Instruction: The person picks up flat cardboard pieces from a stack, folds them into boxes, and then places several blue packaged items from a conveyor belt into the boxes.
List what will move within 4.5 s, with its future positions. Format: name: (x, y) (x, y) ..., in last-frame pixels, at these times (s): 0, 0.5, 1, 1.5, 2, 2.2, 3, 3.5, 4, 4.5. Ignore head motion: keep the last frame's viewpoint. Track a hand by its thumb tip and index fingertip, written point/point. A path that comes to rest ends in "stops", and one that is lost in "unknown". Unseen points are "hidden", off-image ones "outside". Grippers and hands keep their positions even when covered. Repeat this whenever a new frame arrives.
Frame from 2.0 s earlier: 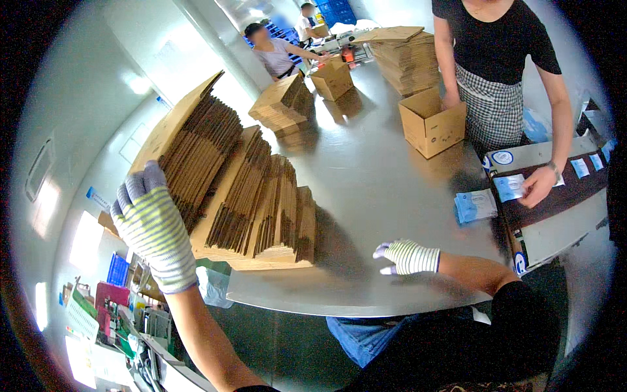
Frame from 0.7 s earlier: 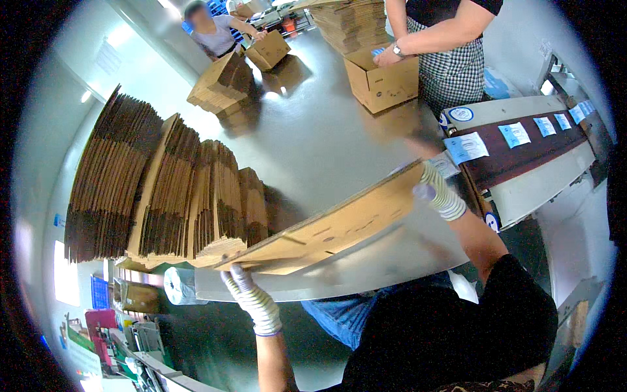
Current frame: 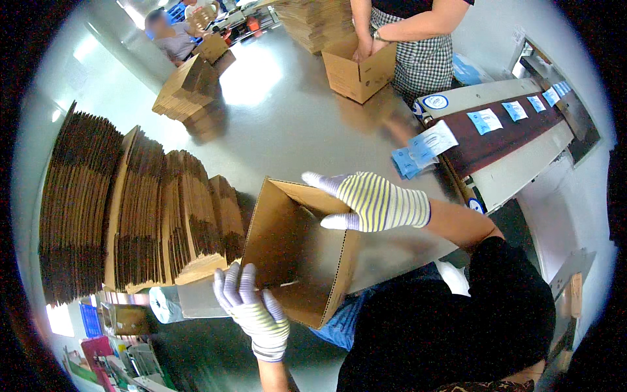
brown cardboard box: (299, 252) (304, 260) (293, 256) (304, 239) (286, 247) (264, 244) (263, 245) (265, 239) (280, 244) (271, 243)
left hand: (268, 289)/(249, 267) (296, 260)/(295, 253) (274, 274)/(274, 268) (309, 279)/(296, 268) (289, 303)/(283, 285) (306, 286)/(299, 280) (306, 284)/(297, 277) (304, 281)/(294, 270) (324, 282)/(314, 269) (321, 282)/(312, 272)
right hand: (325, 222)/(310, 176) (320, 277)/(339, 253) (299, 226)/(292, 204) (295, 267)/(291, 228) (318, 276)/(305, 255) (341, 288)/(338, 281) (388, 293)/(387, 288) (464, 260)/(461, 256) (397, 269)/(393, 260) (310, 271)/(316, 258)

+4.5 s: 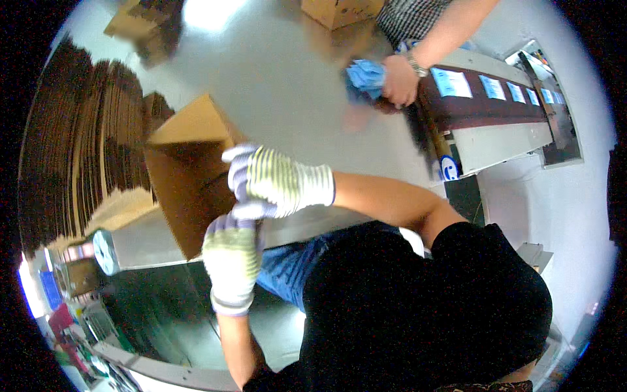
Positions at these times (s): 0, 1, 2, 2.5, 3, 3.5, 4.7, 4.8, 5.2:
brown cardboard box: (196, 176) (198, 177) (212, 172) (219, 173) (219, 167) (219, 167) (242, 180) (243, 180) (236, 175)
bunch of blue and white packets: hidden (428, 90) (428, 90) (428, 90) (400, 105) (371, 145) (269, 199) stops
left hand: (258, 230)/(246, 217) (214, 241)/(216, 248) (249, 224)/(228, 236) (251, 218)/(229, 230) (251, 215)/(231, 226) (267, 216)/(247, 222) (291, 240)/(281, 240) (291, 240)/(280, 240) (287, 225)/(270, 238)
right hand: (242, 217)/(252, 200) (235, 223)/(244, 212) (249, 185)/(243, 162) (363, 83)/(364, 75) (387, 116)/(386, 97) (381, 136)/(357, 135) (307, 161)/(305, 141) (308, 166)/(306, 146) (307, 175)/(304, 152)

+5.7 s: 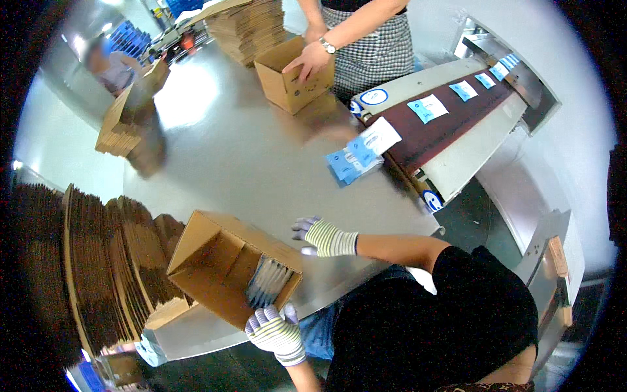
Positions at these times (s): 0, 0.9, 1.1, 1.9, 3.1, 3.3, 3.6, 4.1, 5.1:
brown cardboard box: (234, 269) (202, 281) (205, 279) (200, 312) (247, 265) (250, 263) (249, 264) (218, 280) (183, 329)
bunch of blue and white packets: (353, 164) (359, 169) (356, 213) (242, 269) (251, 272) stops
bunch of blue and white packets: hidden hidden hidden (356, 159) (356, 159) (356, 159) (356, 159) (349, 212) (232, 263)
left hand: (287, 300)/(273, 311) (290, 300)/(277, 309) (292, 299)/(277, 312) (301, 309)/(288, 313) (295, 308)/(283, 310) (297, 310)/(286, 313) (301, 310)/(288, 311) (300, 309)/(286, 310) (294, 314)/(284, 313)
right hand: (304, 251)/(297, 237) (362, 169)/(362, 155) (372, 229)/(371, 203) (277, 300)/(253, 287) (312, 252)/(305, 233) (320, 195)/(328, 183) (360, 137)/(351, 128) (367, 225)/(359, 197) (322, 325)/(295, 299)

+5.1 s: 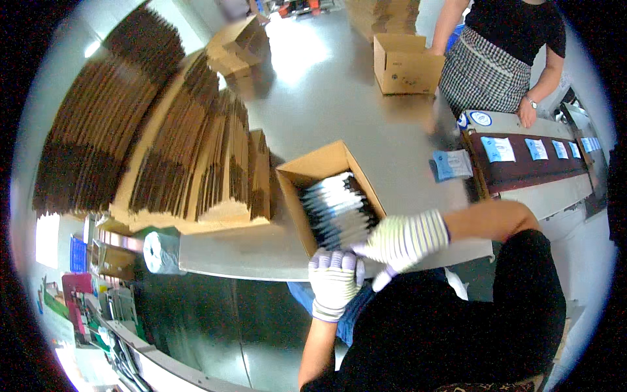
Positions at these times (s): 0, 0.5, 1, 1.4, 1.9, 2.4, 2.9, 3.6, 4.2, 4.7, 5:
brown cardboard box: (331, 204) (312, 71) outside stops
brown cardboard box: (122, 34) (122, 34) (122, 34) (90, 78) (86, 61) (75, 93) (71, 80) hidden (454, 248) (476, 238) (495, 241)
left hand: (359, 263)/(352, 257) (312, 262)/(310, 244) (92, 223)/(67, 201) (71, 135)/(57, 135) (55, 127)/(44, 138) (59, 168)/(43, 164) (57, 157)/(40, 154) unknown
right hand: (380, 282)/(366, 250) (319, 108)/(316, 85) (360, 214)/(357, 196) (366, 215)/(364, 198) (507, 132)/(502, 73) (425, 203)/(421, 163) (510, 169)/(512, 115) (495, 117)/(504, 62) (521, 146)/(507, 131) (523, 181)/(514, 149) (526, 156)/(523, 137)

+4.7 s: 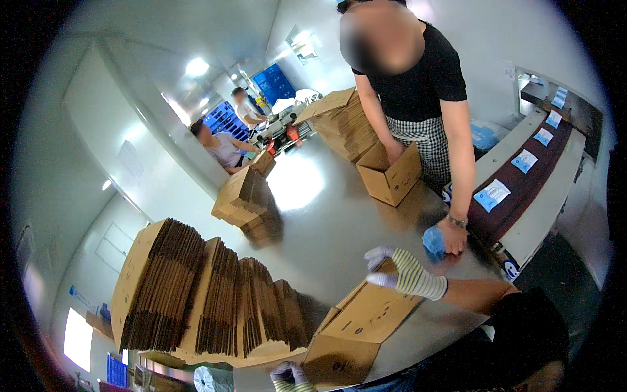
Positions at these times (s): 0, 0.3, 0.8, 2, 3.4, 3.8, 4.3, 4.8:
brown cardboard box: (361, 323) (389, 318) (420, 316) (399, 349) (421, 303) (394, 332) (383, 318) (382, 321)
left hand: (294, 364)/(291, 366) (317, 370)/(306, 366) (358, 379)/(347, 377) (394, 352)/(387, 343) (412, 346)/(391, 343) (373, 382)/(343, 380) (399, 365)/(391, 365) (413, 354)/(397, 363)
right hand: (368, 284)/(368, 262) (395, 253)/(397, 236) (421, 248)/(414, 227) (434, 320)/(427, 301) (424, 311)/(427, 281) (405, 366)/(397, 344) (395, 308)/(383, 299) (384, 308)/(374, 300)

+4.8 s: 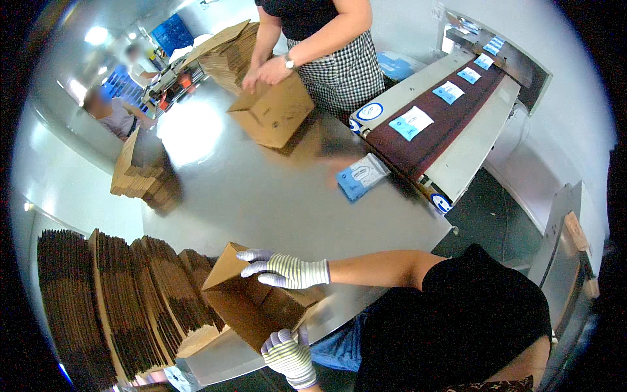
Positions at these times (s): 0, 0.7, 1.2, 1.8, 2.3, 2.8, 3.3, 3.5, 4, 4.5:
bunch of blue and white packets: (362, 176) (362, 176) (357, 175) (353, 240) (260, 314) (285, 325) (290, 307) stops
bunch of blue and white packets: hidden hidden hidden (341, 188) (341, 188) (341, 188) (341, 188) (341, 188) (341, 188) (352, 216)
left hand: (303, 325)/(288, 336) (305, 318)/(290, 337) (297, 315)/(282, 329) (301, 315)/(285, 327) (311, 321)/(302, 328) (314, 323)/(304, 322) (310, 316)/(301, 327) (305, 317)/(296, 327) (309, 315)/(294, 323) (309, 313)/(294, 321)
right hand: (260, 281)/(246, 276) (270, 275)/(258, 261) (353, 166)/(343, 158) (368, 251)/(362, 233) (271, 310)/(251, 298) (292, 323)/(272, 319) (335, 189)/(327, 174) (340, 170)/(335, 159) (351, 160)/(342, 153) (365, 215)/(364, 200)

